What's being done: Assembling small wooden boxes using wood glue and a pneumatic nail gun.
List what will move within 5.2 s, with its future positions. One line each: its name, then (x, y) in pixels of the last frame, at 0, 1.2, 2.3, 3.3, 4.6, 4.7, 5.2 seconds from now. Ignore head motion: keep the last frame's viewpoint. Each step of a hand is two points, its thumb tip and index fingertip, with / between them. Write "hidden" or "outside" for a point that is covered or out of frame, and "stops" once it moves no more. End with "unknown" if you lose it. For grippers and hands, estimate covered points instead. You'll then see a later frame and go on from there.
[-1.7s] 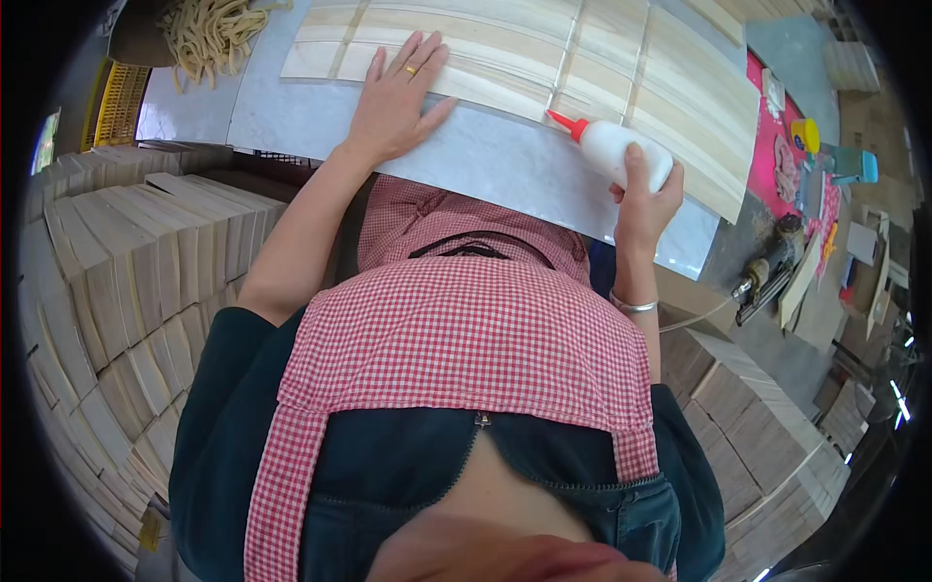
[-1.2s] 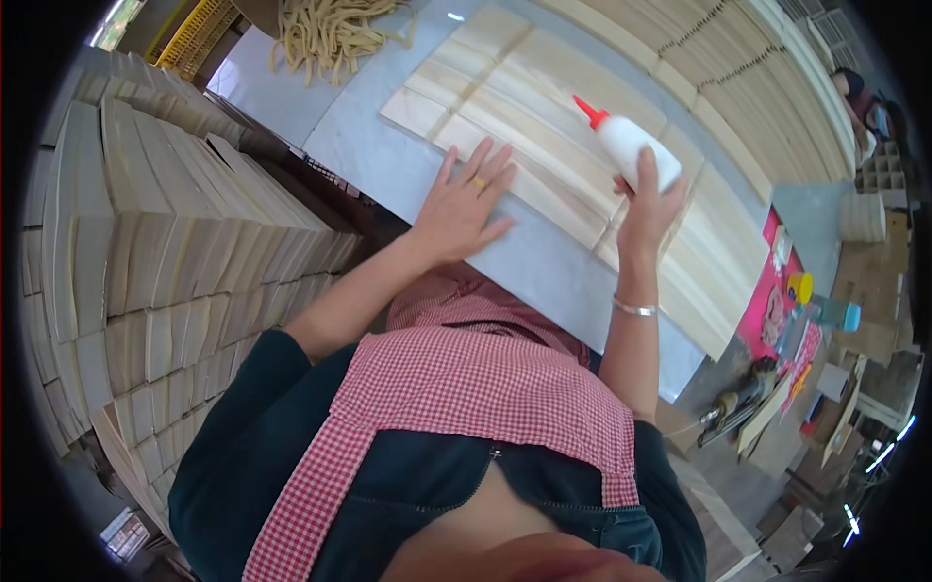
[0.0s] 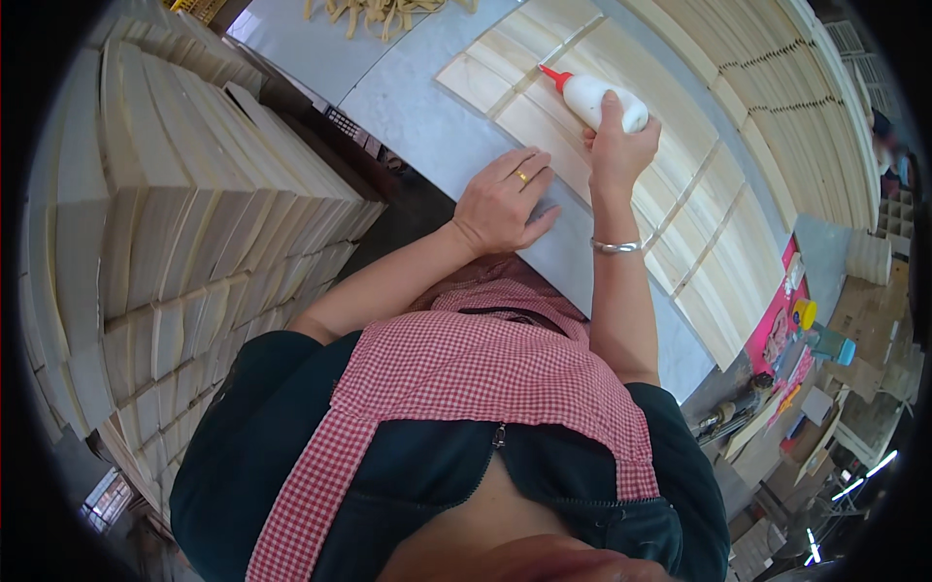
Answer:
white glue bottle with red nozzle: (599, 100) (781, 305) hidden (784, 309) stops
grooved wooden strip (box frame): (575, 186) (575, 186) (591, 189) (573, 195) (627, 161) (636, 142) (631, 157)
left hand: (551, 206)/(548, 173) (529, 198)/(538, 187) unknown
right hand: (611, 95)/(623, 111) (777, 309)/(782, 325) (712, 341)/(725, 330) (766, 338)/(768, 340) (739, 324)/(748, 316) (744, 313)/(755, 302) (671, 275)/(679, 261)

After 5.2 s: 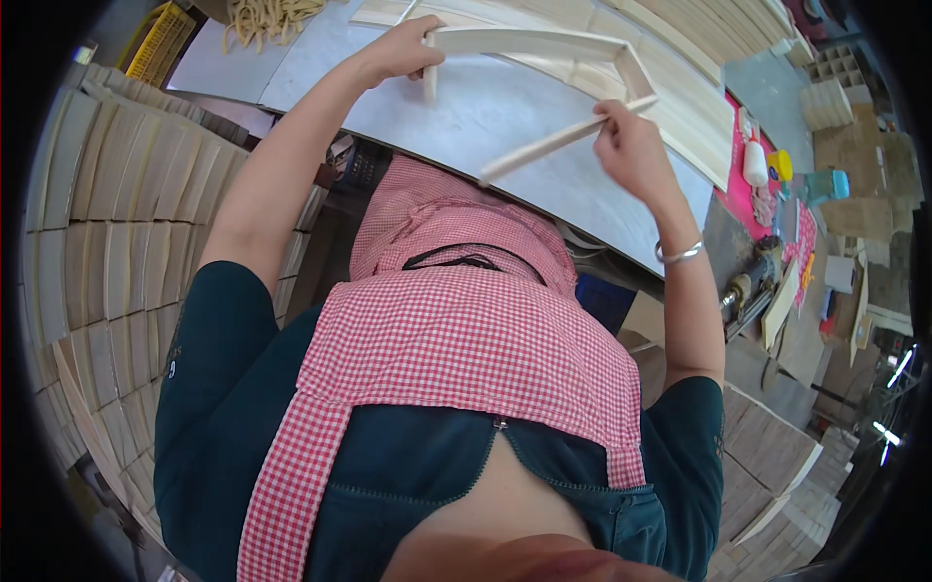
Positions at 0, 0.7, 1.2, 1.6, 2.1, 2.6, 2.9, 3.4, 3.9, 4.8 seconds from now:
grooved wooden strip (box frame): (546, 84) (527, 123) (523, 119) (524, 118) (492, 115) (511, 112) (516, 120) (532, 120) (532, 125) (525, 118)
tan rubber band: hidden hidden hidden hidden hidden (472, 14) (446, 63) (472, 96) hidden hidden
left hand: (432, 62)/(447, 45) (457, 105)/(467, 63) (442, 135)/(457, 55) (442, 148)/(451, 77) (442, 154)/(454, 77) (434, 146)/(442, 61) (437, 149)/(445, 60) (439, 139)/(450, 60) (428, 137)/(443, 64) (430, 140)/(446, 66)
right hand: (598, 136)/(602, 122) (538, 156)/(559, 156) (461, 145)/(438, 114) (433, 107)/(418, 89) outside (466, 1)/(473, 5) (447, 64)/(459, 69) (414, 165)/(422, 157) (647, 182)/(662, 146) (664, 160)/(667, 153)

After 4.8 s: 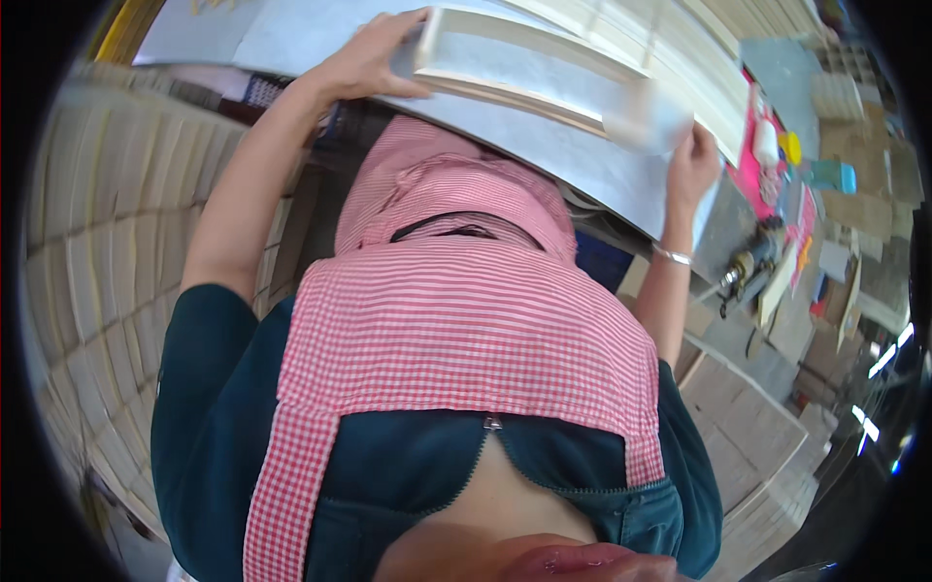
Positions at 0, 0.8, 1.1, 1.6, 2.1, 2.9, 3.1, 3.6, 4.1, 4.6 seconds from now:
white glue bottle with red nozzle: (766, 140) (766, 140) (766, 140) (766, 140) (766, 140) (777, 140) (786, 131) (550, 66) (528, 48) (537, 10)
grooved wooden strip (box frame): (532, 73) (548, 72) (528, 78) (528, 74) (543, 61) (535, 54) stops
left hand: (424, 95)/(444, 14) (430, 55)/(437, 44) (410, 63)/(414, 36) (383, 29)/(402, 21) (389, 53)/(395, 30) (349, 66)/(354, 62) (362, 53)/(375, 47) (368, 35)/(375, 27) (354, 28)/(350, 16) (350, 25)/(351, 25)
right hand: (680, 130)/(683, 123) (464, 84)/(472, 76) (511, 65)/(511, 41) (653, 149)/(658, 120) (639, 163)/(652, 132) (775, 136)/(778, 153) (799, 142)/(796, 145) (561, 69)/(593, 40) (530, 51)/(568, 20) (528, 14)/outside

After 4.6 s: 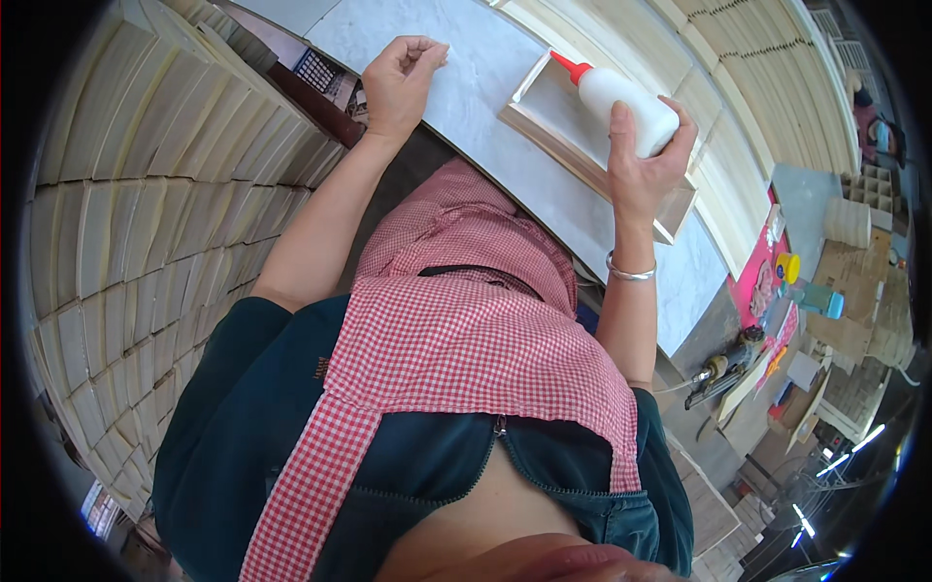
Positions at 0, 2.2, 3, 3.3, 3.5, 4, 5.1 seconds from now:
white glue bottle with red nozzle: (623, 108) hidden (609, 180) (613, 181) (639, 210) (686, 281) (770, 262)
left hand: (440, 48)/(440, 47) (411, 36)/(418, 37) (448, 50)/(441, 58) (447, 51)/(438, 56) (445, 51)/(437, 53) (442, 52)/(435, 55) (489, 122)/(510, 35)

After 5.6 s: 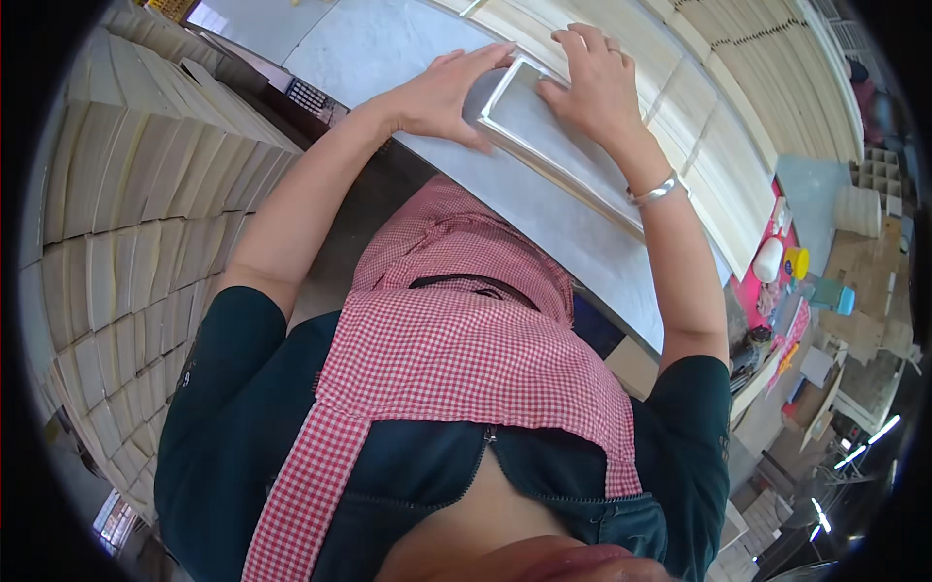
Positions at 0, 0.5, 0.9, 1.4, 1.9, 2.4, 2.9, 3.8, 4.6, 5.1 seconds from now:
grooved wooden strip (box frame): (571, 148) (576, 152) (577, 166) (636, 189) (780, 206) (861, 185) hidden (595, 201) (602, 208) (573, 229)
flat rectangular wooden panel: (754, 387) (754, 387) (754, 387) (754, 387) (754, 387) (754, 387) (754, 387) (754, 387) (788, 395) (615, 204)
left hand: (481, 145)/(512, 51) (476, 149)/(504, 62) (452, 159)/(478, 67) (508, 99)/(508, 94) (728, 164)/(693, 192) (827, 200)/(787, 137) unknown
right hand: (550, 77)/(563, 34) (625, 73)/(648, 48) (766, 296)/(773, 290) (767, 285)/(769, 287) (761, 281)/(767, 282) (721, 265)/(730, 263) (698, 253)/(710, 248) (736, 344)/(727, 342) (756, 389)/(746, 412) (646, 289)/(699, 241)

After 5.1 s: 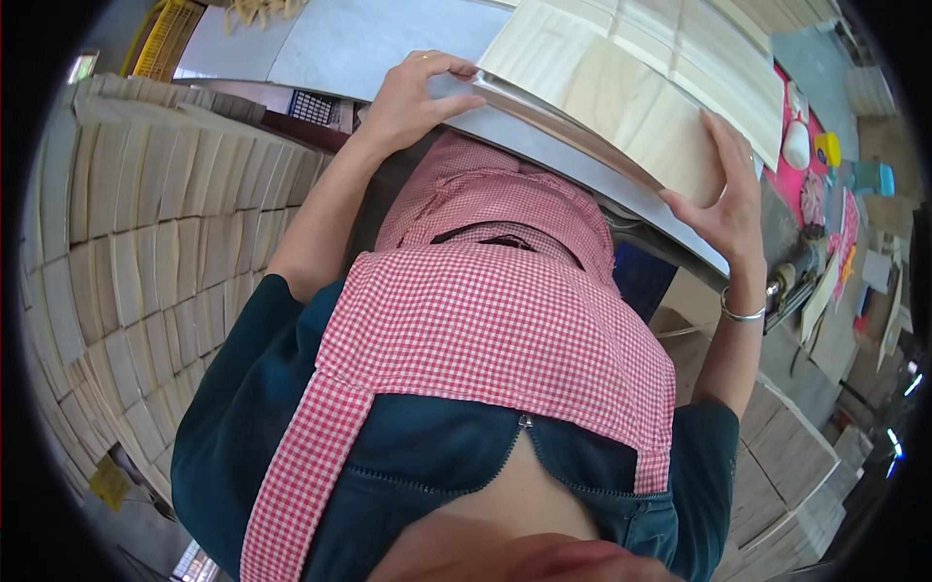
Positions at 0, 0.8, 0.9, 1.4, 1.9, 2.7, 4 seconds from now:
grooved wooden strip (box frame): (575, 137) (569, 133) (567, 132) (574, 138) (587, 142) (618, 137) (576, 115)
flat rectangular wooden panel: (604, 95) (594, 100) (591, 99) (601, 104) (607, 104) (631, 97) (599, 90)
left hand: (474, 102)/(469, 70) (479, 83)/(470, 73) (478, 83)/(469, 75) (472, 87)/(462, 78) (470, 85)/(462, 72) (597, 114)/(584, 72) (655, 158)/(657, 120)
right hand: (673, 184)/(709, 115) (658, 172)/(684, 106) (657, 173)/(679, 105) (683, 171)/(709, 121) (688, 208)/(691, 203) (698, 176)/(698, 176) (692, 111)/(693, 113)

